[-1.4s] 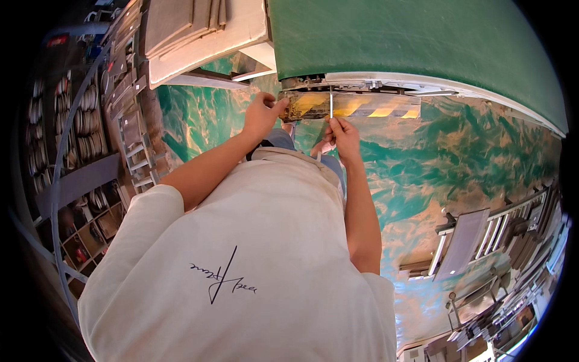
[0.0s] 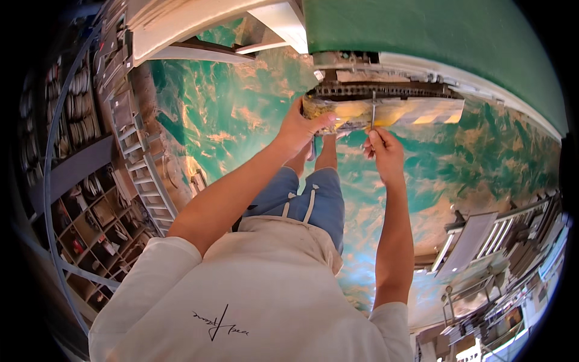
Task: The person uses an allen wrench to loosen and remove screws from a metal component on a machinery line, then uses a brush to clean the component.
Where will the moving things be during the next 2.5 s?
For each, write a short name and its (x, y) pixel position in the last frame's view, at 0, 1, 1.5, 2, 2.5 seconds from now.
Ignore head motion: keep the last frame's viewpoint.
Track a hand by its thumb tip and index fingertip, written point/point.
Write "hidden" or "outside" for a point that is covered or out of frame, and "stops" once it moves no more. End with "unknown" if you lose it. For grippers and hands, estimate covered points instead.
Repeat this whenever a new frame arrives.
metal allen wrench: (373, 114) (356, 114) (359, 123) hidden hidden
yellow-striped metal chain guard: (384, 112) (370, 111) stops
left hand: (336, 114)/(320, 98) (313, 106)/(305, 97) (316, 106)/(311, 96) (314, 107)/(307, 97) (311, 103)/(308, 96)
right hand: (372, 133)/(367, 132) (356, 130)/(353, 128) (355, 139)/(352, 134) (350, 109)/(361, 105) (351, 113)/(357, 114)

